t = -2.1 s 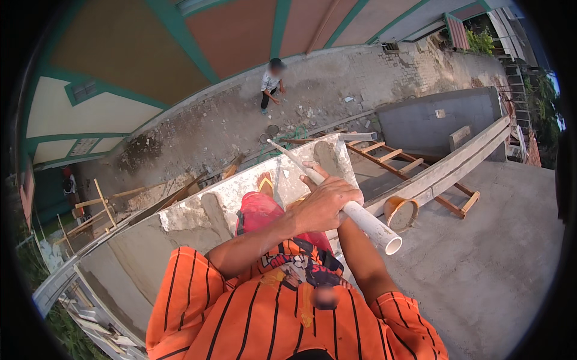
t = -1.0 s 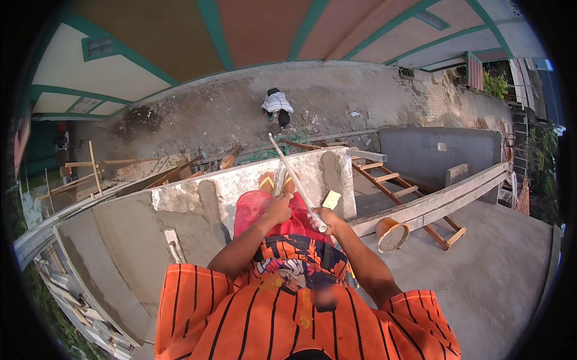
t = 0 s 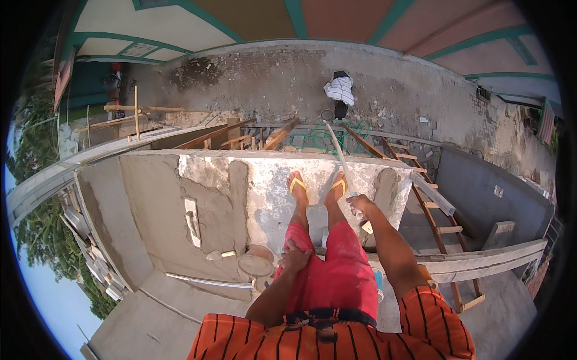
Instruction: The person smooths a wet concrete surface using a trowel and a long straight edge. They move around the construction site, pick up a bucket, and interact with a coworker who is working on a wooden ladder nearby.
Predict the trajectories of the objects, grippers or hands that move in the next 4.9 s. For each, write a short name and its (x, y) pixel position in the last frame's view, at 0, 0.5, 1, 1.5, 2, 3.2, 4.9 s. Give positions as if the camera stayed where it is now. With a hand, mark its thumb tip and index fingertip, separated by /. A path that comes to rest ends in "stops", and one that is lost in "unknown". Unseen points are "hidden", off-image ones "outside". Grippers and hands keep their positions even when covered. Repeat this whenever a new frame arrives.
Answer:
long white PVC pole with hook: (340, 155) (341, 147) (345, 146) (342, 138) (339, 140) (368, 252) outside
dark bucket of mortar: (339, 108) (339, 108) (339, 108) (339, 108) (339, 108) (319, 158) (359, 261)
left hand: (310, 251)/(286, 239) (308, 248)/(293, 234) (302, 243)/(294, 232) (301, 244)/(295, 234) (302, 241)/(296, 232) (397, 284)/(387, 281) (365, 359)/(359, 352)
right hand: (346, 199)/(348, 204) (344, 182)/(344, 188) (340, 171)/(339, 175) (335, 159)/(336, 162) (332, 166)/(332, 169) (402, 268)/(411, 247) unknown

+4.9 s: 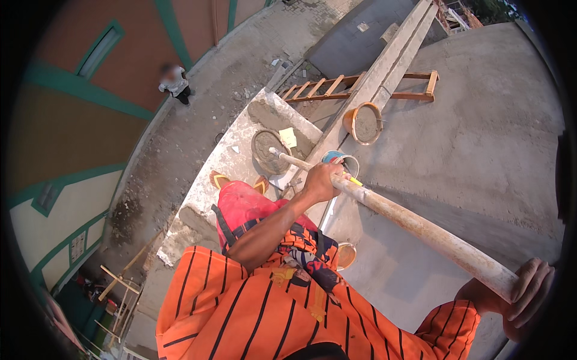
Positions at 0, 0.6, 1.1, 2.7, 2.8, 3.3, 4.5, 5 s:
long white PVC pole with hook: (347, 184) (373, 171) (374, 171) (264, 131) (273, 133) (226, 137) (196, 172) (206, 158)
dark bucket of mortar: (270, 151) (320, 130) (272, 148) stops
left hand: (349, 178)/(335, 180) (362, 165)/(351, 164) (363, 164)/(356, 163) (288, 150)/(271, 86) (294, 151)/(278, 76) (251, 151)/(258, 140) (250, 206)/(245, 212) (255, 202)/(248, 210)

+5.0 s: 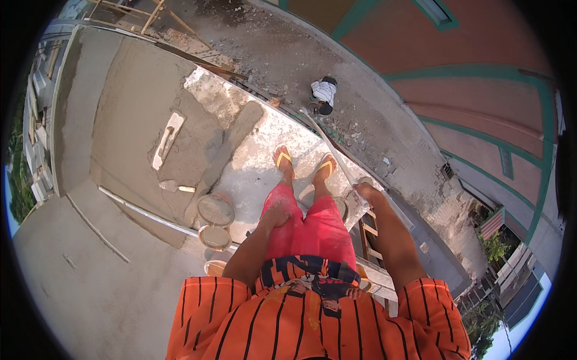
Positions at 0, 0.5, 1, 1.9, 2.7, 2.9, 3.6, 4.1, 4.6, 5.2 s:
long white PVC pole with hook: (334, 151) (372, 140) (371, 130) (353, 123) (404, 205) (411, 235) (435, 260) (433, 277) (386, 322) outside
dark bucket of mortar: (336, 128) (336, 128) (336, 128) (336, 128) (329, 137) (335, 137) (367, 140) (351, 169) (322, 210) (312, 166)
left hand: (291, 213)/(276, 199) (297, 204)/(282, 192) (295, 197)/(289, 190) (289, 200)/(282, 193) (399, 215)/(398, 208) (398, 223)/(389, 220) outside (438, 260)/(424, 252) (374, 269)/(366, 263) (353, 255)/(344, 249)
right hand: (353, 186)/(353, 191) (348, 182)/(350, 186) (341, 165)/(341, 168) (331, 151)/(329, 154) (448, 293)/(441, 275) (441, 282)/(433, 265) (425, 247)/(427, 248) unknown

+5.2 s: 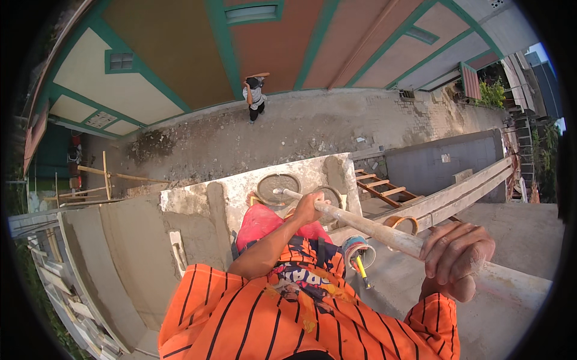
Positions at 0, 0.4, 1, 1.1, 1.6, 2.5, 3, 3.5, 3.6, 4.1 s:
long white PVC pole with hook: (365, 226) (426, 256) outside outside outside outside outside hidden hidden hidden
left hand: (325, 201)/(314, 204) (316, 223)/(316, 215) (286, 231)/(288, 226) (275, 224)/(277, 219) (262, 182)/(264, 181) (237, 264)/(235, 261) (228, 269)/(228, 266) (230, 277)/(229, 275) (239, 283)/(238, 281) (284, 285)/(282, 288)
right hand: (449, 279)/(456, 274) (398, 246)/(396, 251) outside outside outside (379, 352)/(376, 352) (322, 282)/(322, 275) (333, 244)/(333, 241) (325, 230)/(324, 227) (294, 187)/(298, 185)

